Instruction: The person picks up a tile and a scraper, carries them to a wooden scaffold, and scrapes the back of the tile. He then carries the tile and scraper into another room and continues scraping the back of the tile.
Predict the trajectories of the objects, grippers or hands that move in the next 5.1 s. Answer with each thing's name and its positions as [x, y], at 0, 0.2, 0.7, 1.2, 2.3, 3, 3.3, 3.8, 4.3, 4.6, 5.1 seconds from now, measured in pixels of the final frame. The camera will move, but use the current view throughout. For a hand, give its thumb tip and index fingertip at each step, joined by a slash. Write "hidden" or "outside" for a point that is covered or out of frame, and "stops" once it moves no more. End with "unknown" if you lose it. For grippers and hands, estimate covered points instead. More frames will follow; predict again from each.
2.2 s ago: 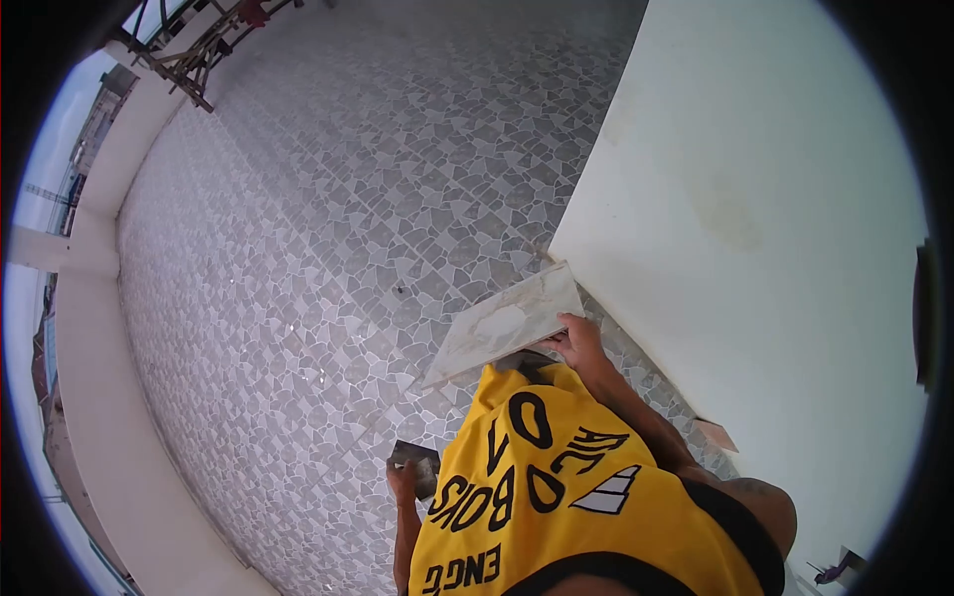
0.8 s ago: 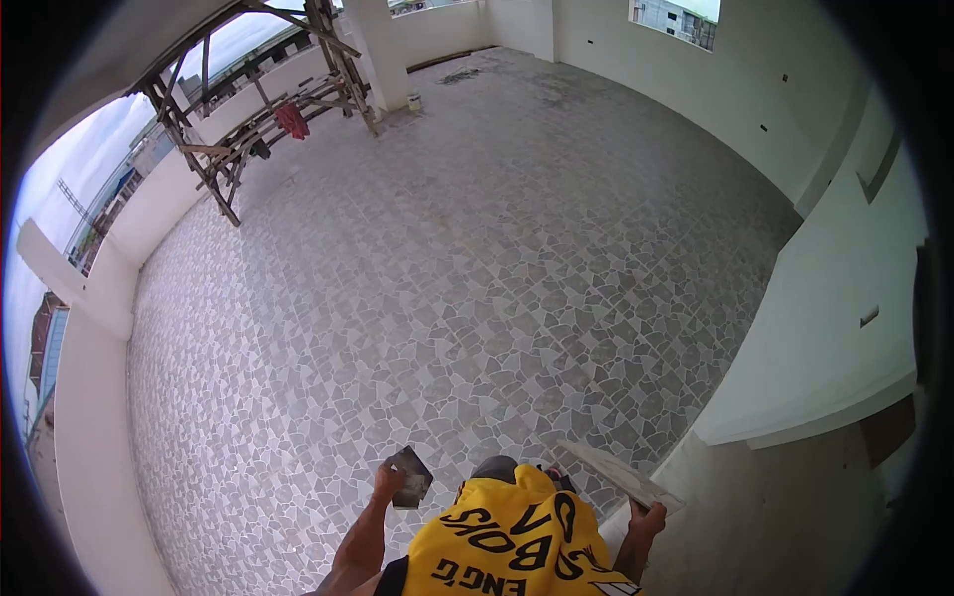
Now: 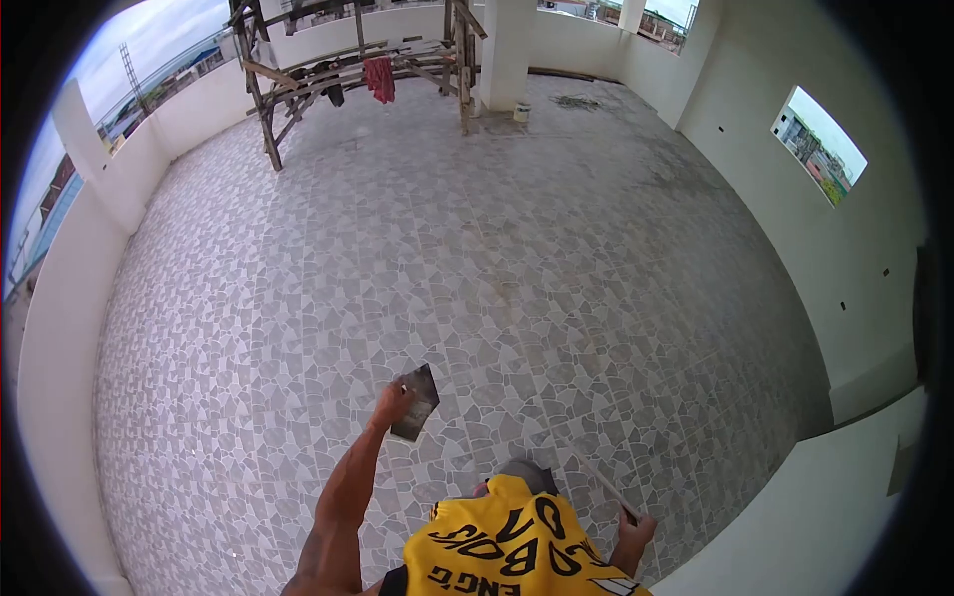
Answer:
white square tile: [599, 477] [566, 374] [463, 172] [399, 82] [402, 30] [416, 49] [416, 50] [411, 40] [414, 50] stops
flat metal scraper blade: [419, 395] [396, 331] [346, 221] [323, 160] [349, 74] [398, 52] stops
metal scraper with handle strip: [408, 420] [388, 355] [341, 236] [320, 168] [349, 76] [395, 54] [394, 55] [391, 50] [393, 63] stops
left hand: [413, 390]/[410, 380] [393, 325]/[390, 316] [363, 341]/[362, 345] [317, 157]/[316, 161] [346, 72]/[345, 75] [393, 50]/[394, 52] [395, 52]/[396, 54] [392, 47]/[393, 49] [392, 60]/[390, 64] stops
right hand: [627, 505]/[639, 509] [622, 404]/[617, 401] [497, 179]/[498, 186] [427, 75]/[428, 81] [417, 21]/[418, 24] [438, 52]/[435, 55] [439, 51]/[435, 56] [416, 49]/[420, 55] [410, 50]/[410, 49] stops

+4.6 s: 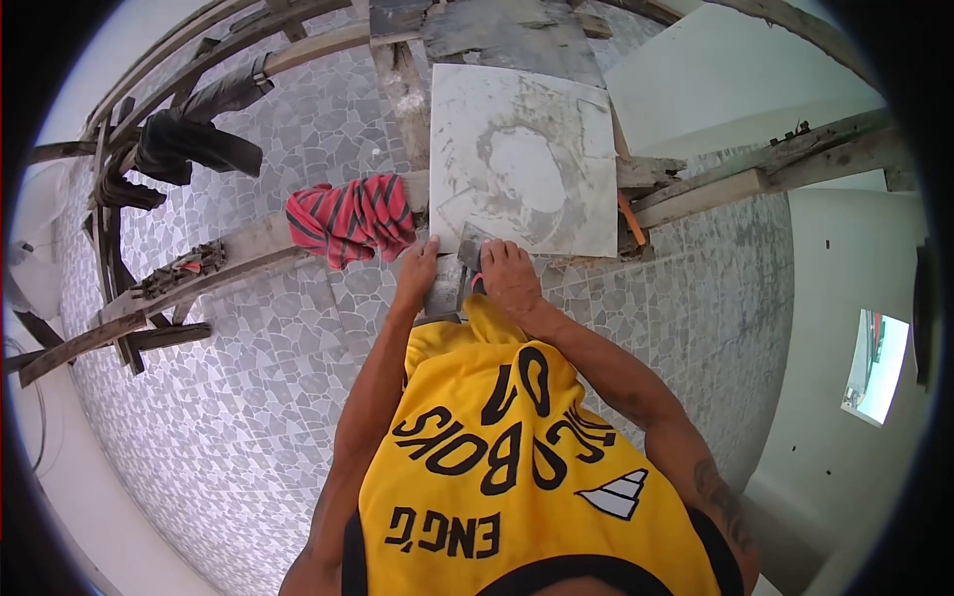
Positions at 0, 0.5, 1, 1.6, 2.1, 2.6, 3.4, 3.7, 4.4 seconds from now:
flat metal scraper blade: [475, 253] [470, 202] [454, 209] [461, 200] [501, 231] [511, 250] [504, 250] [528, 232] [558, 212]
right hand: [490, 268]/[489, 245] [484, 218]/[483, 203] [470, 228]/[468, 211] [466, 225]/[471, 202] [514, 247]/[517, 228] [528, 263]/[529, 243] [512, 265]/[515, 248] [538, 244]/[545, 231] [563, 229]/[567, 218]

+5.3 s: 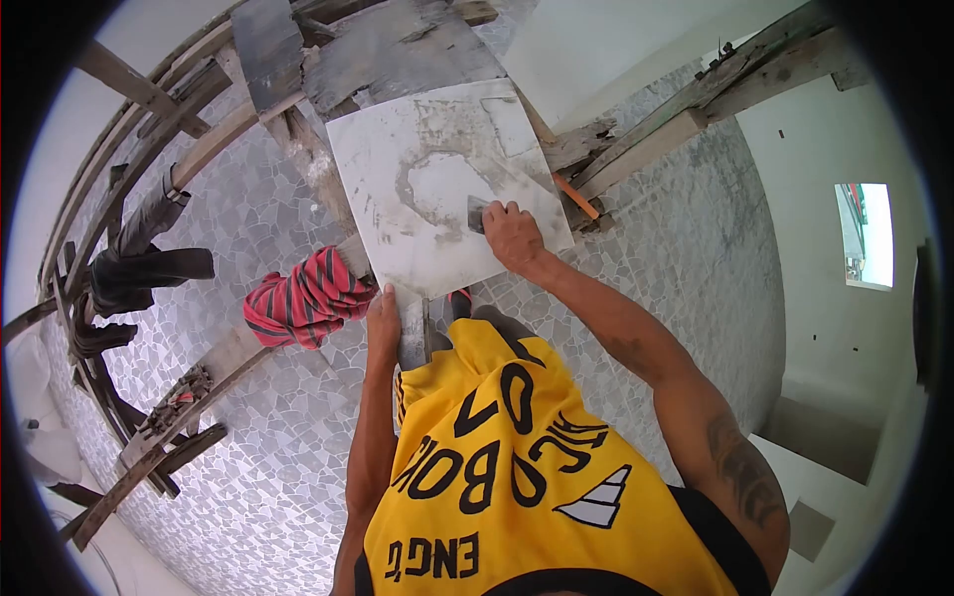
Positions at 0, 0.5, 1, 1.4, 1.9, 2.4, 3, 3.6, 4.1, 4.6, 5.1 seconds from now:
flat metal scraper blade: [483, 215] [507, 159] [484, 187] [518, 140] [492, 134] [468, 154] [457, 130] [482, 102] [433, 228] [425, 248] [394, 201]
right hand: [497, 228]/[496, 218] [518, 170]/[518, 163] [500, 198]/[499, 192] [529, 157]/[529, 147] [509, 143]/[508, 137] [490, 151]/[487, 145] [476, 123]/[476, 119] [501, 112]/[498, 105] [447, 245]/[435, 232] [442, 243]/[428, 232] [412, 211]/[409, 201]

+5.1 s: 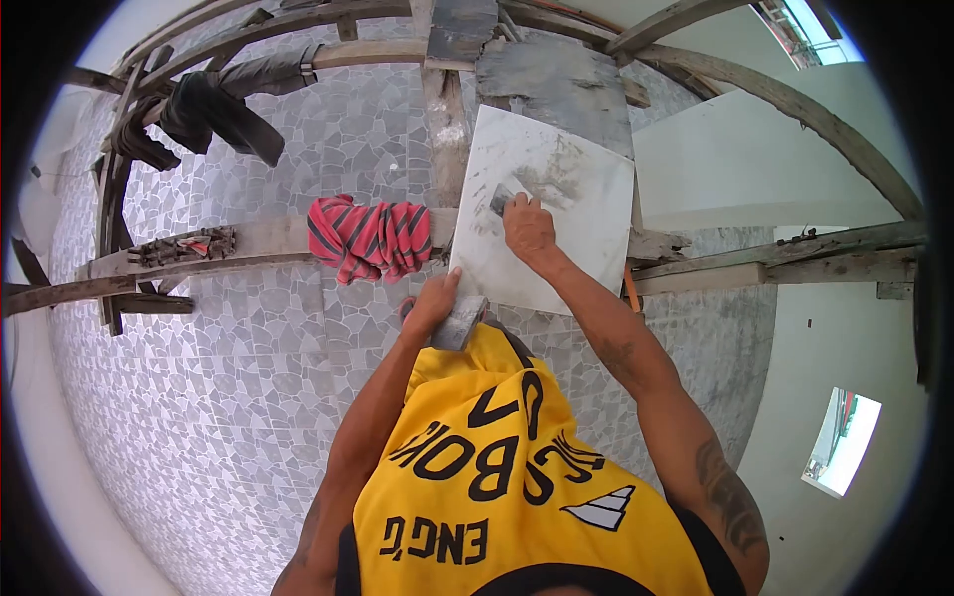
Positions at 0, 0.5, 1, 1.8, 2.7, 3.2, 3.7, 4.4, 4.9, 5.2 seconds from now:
flat metal scraper blade: [504, 203] [475, 291] [475, 215] [474, 168] [513, 277] [470, 285] [495, 265] [493, 256] [526, 285] [488, 295]
metal scraper with handle strip: [459, 320] [448, 336] [436, 335] [438, 333] [384, 355] [390, 350] [433, 339] stops
left hand: [458, 268]/[453, 287] [448, 289]/[457, 288] [448, 290]/[460, 281] [449, 289]/[461, 283] [395, 313]/[405, 309] [394, 308]/[405, 304] [441, 294]/[453, 288] [437, 301]/[452, 287] stops
right hand: [513, 220]/[516, 211] [487, 298]/[483, 277] [487, 231]/[487, 218] [489, 185]/[489, 178] [511, 281]/[526, 279] [472, 279]/[491, 264] [493, 266]/[506, 259] [483, 257]/[496, 242] [520, 285]/[531, 273] [495, 292]/[511, 275]

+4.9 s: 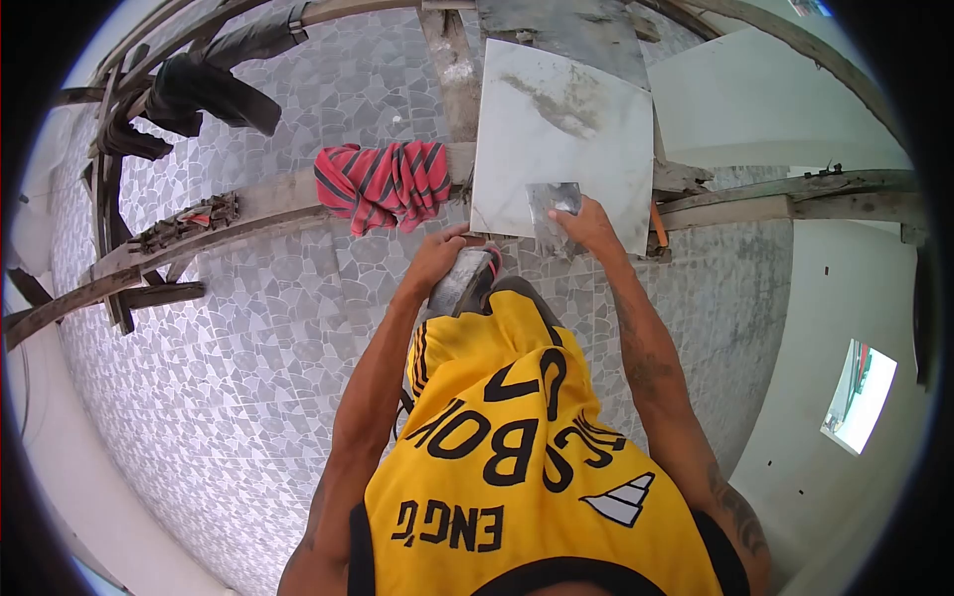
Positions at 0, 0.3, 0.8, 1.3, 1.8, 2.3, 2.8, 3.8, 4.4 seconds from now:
flat metal scraper blade: [555, 216] [515, 230] [557, 240] [519, 238] [486, 228] [602, 223] [563, 235] [632, 223] [625, 202]
metal scraper with handle strip: [459, 282] [460, 282] [464, 281] [449, 284] [407, 275] [457, 251] [459, 250] [462, 254] [469, 254]
left hand: [461, 243]/[474, 229] [464, 246]/[476, 230] [469, 243]/[480, 224] [461, 243]/[474, 230] [421, 232]/[431, 222] [475, 208]/[474, 220] [481, 208]/[479, 220] stops
right hand: [550, 216]/[559, 204] [523, 225]/[538, 207] [557, 235]/[567, 211] [519, 236]/[535, 208] [495, 229]/[509, 213] [588, 242]/[597, 234] [561, 251]/[570, 245] [631, 243]/[636, 229] [628, 219]/[631, 207]

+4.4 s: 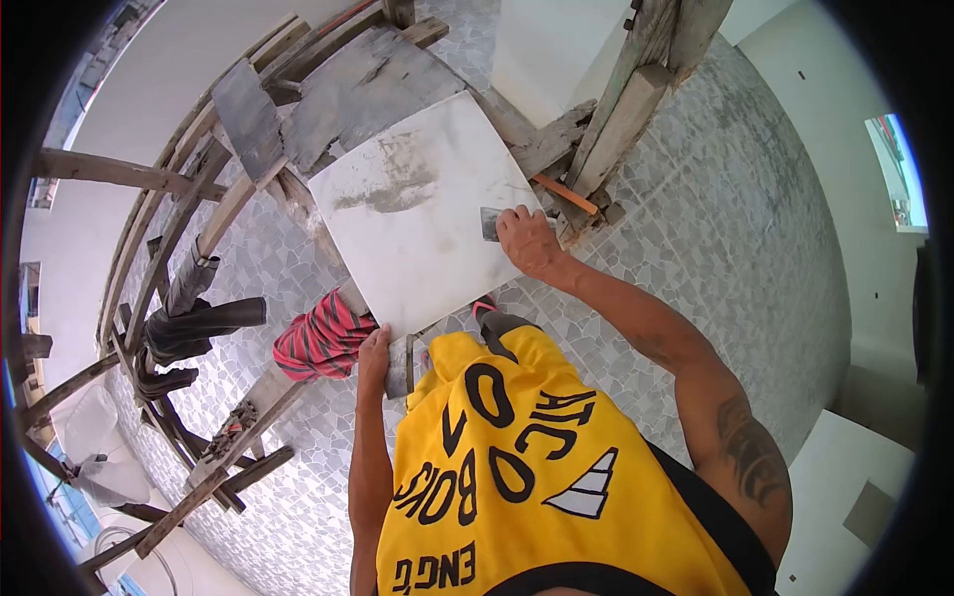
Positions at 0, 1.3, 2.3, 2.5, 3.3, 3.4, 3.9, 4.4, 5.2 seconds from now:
flat metal scraper blade: [498, 223] [431, 300] [439, 310] [498, 188] [419, 267] [417, 290] [401, 213] [406, 217] [402, 179]
right hand: [512, 237]/[508, 223] [438, 316]/[435, 296] [445, 321]/[442, 303] [509, 203]/[508, 190] [435, 273]/[428, 261] [426, 295]/[417, 285] [418, 215]/[407, 205] [426, 217]/[415, 209] [420, 180]/[413, 174]

